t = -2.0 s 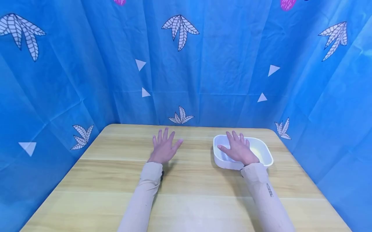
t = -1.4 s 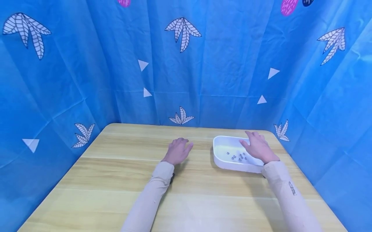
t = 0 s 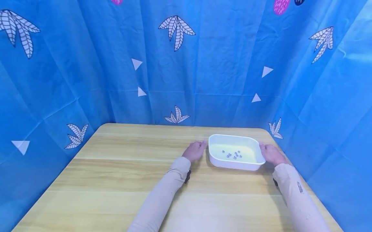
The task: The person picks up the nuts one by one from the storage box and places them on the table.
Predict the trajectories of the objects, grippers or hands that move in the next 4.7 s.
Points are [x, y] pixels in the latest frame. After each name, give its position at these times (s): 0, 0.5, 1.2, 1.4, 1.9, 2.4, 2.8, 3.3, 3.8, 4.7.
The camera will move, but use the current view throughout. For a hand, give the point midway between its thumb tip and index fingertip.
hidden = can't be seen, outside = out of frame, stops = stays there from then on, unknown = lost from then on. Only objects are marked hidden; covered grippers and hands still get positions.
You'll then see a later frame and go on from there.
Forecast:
white plastic storage box: [237, 153] [236, 153] [236, 152] [236, 153] [233, 153] [229, 152] [225, 151] [223, 151] [221, 151] [216, 151]
left hand: [203, 142] [207, 147] [208, 148] [208, 148] [205, 148] [200, 148] [198, 148] [195, 148] [193, 148] [188, 149]
right hand: [260, 147] [260, 147] [259, 149] [259, 148] [256, 148] [251, 148] [248, 147] [245, 147] [242, 146] [240, 143]

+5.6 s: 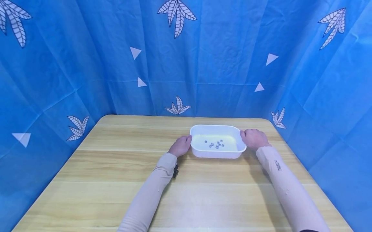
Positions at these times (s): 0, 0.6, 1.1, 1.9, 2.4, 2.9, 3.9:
left hand: [189, 142] [182, 143] [166, 140] [187, 128] [195, 130] [200, 133] [204, 138]

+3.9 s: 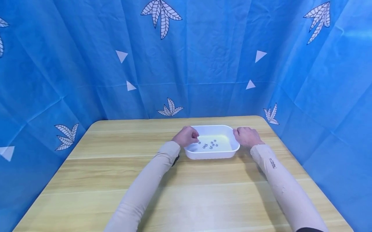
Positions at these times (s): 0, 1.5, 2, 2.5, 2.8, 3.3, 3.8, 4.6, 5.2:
left hand: [197, 139] [205, 148] [206, 148] [205, 150] [205, 150] [205, 148] stops

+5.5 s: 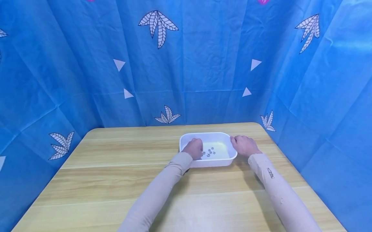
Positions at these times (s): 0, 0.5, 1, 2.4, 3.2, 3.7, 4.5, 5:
small metal hex nut: hidden [203, 151] [205, 148] [199, 142] [188, 138] [180, 137] [164, 138] [156, 142]
left hand: [200, 153] [200, 152] [203, 148] [198, 141] [186, 138] [176, 138] [157, 140] [150, 144]

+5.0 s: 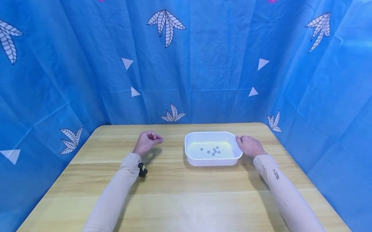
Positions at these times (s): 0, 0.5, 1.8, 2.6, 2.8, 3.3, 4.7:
small metal hex nut: [162, 140] [158, 143] [155, 149] stops
left hand: [156, 141] [152, 145] [152, 148] stops

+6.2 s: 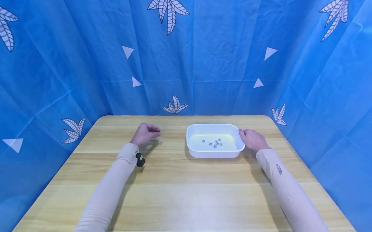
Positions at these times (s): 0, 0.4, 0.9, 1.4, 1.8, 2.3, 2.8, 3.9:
left hand: [158, 133] [171, 128] [183, 128] [194, 131] [198, 136] [201, 140] stops

